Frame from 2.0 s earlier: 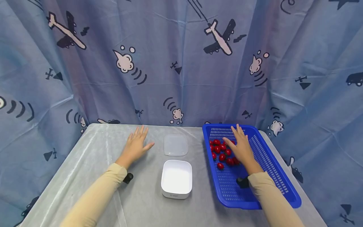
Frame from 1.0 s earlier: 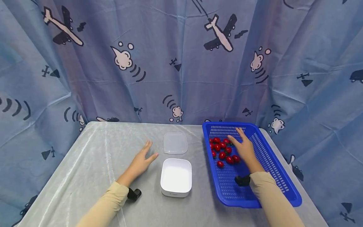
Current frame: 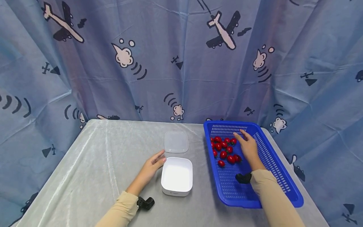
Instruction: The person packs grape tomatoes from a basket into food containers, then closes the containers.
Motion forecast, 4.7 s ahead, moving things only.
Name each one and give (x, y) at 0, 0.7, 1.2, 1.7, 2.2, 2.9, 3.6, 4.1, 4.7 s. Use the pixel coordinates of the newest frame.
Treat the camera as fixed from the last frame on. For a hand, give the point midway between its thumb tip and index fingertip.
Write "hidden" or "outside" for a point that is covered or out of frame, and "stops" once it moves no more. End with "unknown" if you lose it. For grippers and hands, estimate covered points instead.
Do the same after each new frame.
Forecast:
red grape tomato: (234, 141) (234, 141) (234, 141) (234, 141) (233, 141) (232, 132) (220, 118) (208, 122) (195, 134)
right hand: (244, 130) (244, 133) (244, 136) (242, 137) (241, 138) (238, 130) (228, 118) (215, 120) (203, 133)

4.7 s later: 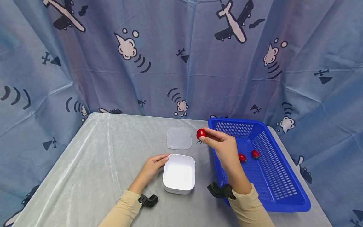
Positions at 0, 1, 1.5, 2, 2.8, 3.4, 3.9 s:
red grape tomato: (201, 134) (180, 156) (175, 162) (172, 164) (170, 167) stops
right hand: (209, 132) (186, 154) (180, 160) (177, 163) (175, 167) stops

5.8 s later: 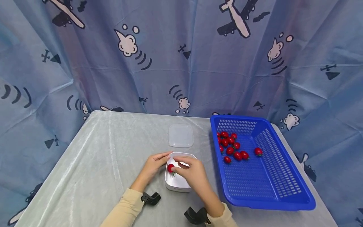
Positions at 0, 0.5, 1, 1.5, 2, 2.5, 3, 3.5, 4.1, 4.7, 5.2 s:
red grape tomato: (258, 151) (258, 151) (258, 151) (258, 151) (258, 151) (258, 151) (257, 150) (254, 138) (228, 135) (212, 141) (197, 145)
right hand: (179, 162) (228, 140) (258, 126) (266, 128) (264, 136) (264, 144) (261, 150) (260, 137) (234, 132) (218, 138) (203, 143)

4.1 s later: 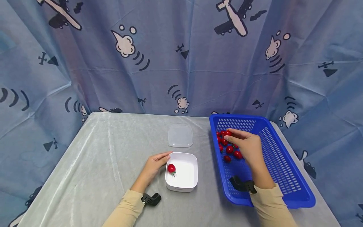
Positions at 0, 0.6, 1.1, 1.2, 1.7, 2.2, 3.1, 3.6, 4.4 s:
red grape tomato: (227, 134) (211, 141) (196, 145) (195, 146) (184, 154) (180, 158) (179, 159) stops
right hand: (233, 131) (217, 137) (202, 142) (200, 143) (189, 152) (185, 156) (183, 159) stops

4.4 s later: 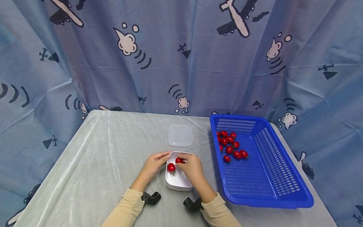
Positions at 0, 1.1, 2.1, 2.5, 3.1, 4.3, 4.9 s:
right hand: (183, 160) (184, 160) (185, 156) (203, 142) (237, 121) (242, 132) (239, 135)

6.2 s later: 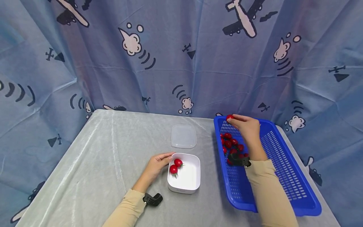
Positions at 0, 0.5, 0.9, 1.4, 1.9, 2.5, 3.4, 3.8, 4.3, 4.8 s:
red grape tomato: (230, 118) (217, 121) (202, 136) (190, 149) (183, 158) (180, 164) (179, 169) (180, 169) (180, 181) (180, 181)
right hand: (237, 116) (224, 119) (210, 134) (198, 147) (189, 157) (184, 163) (183, 168) (184, 168) (187, 164) (218, 158)

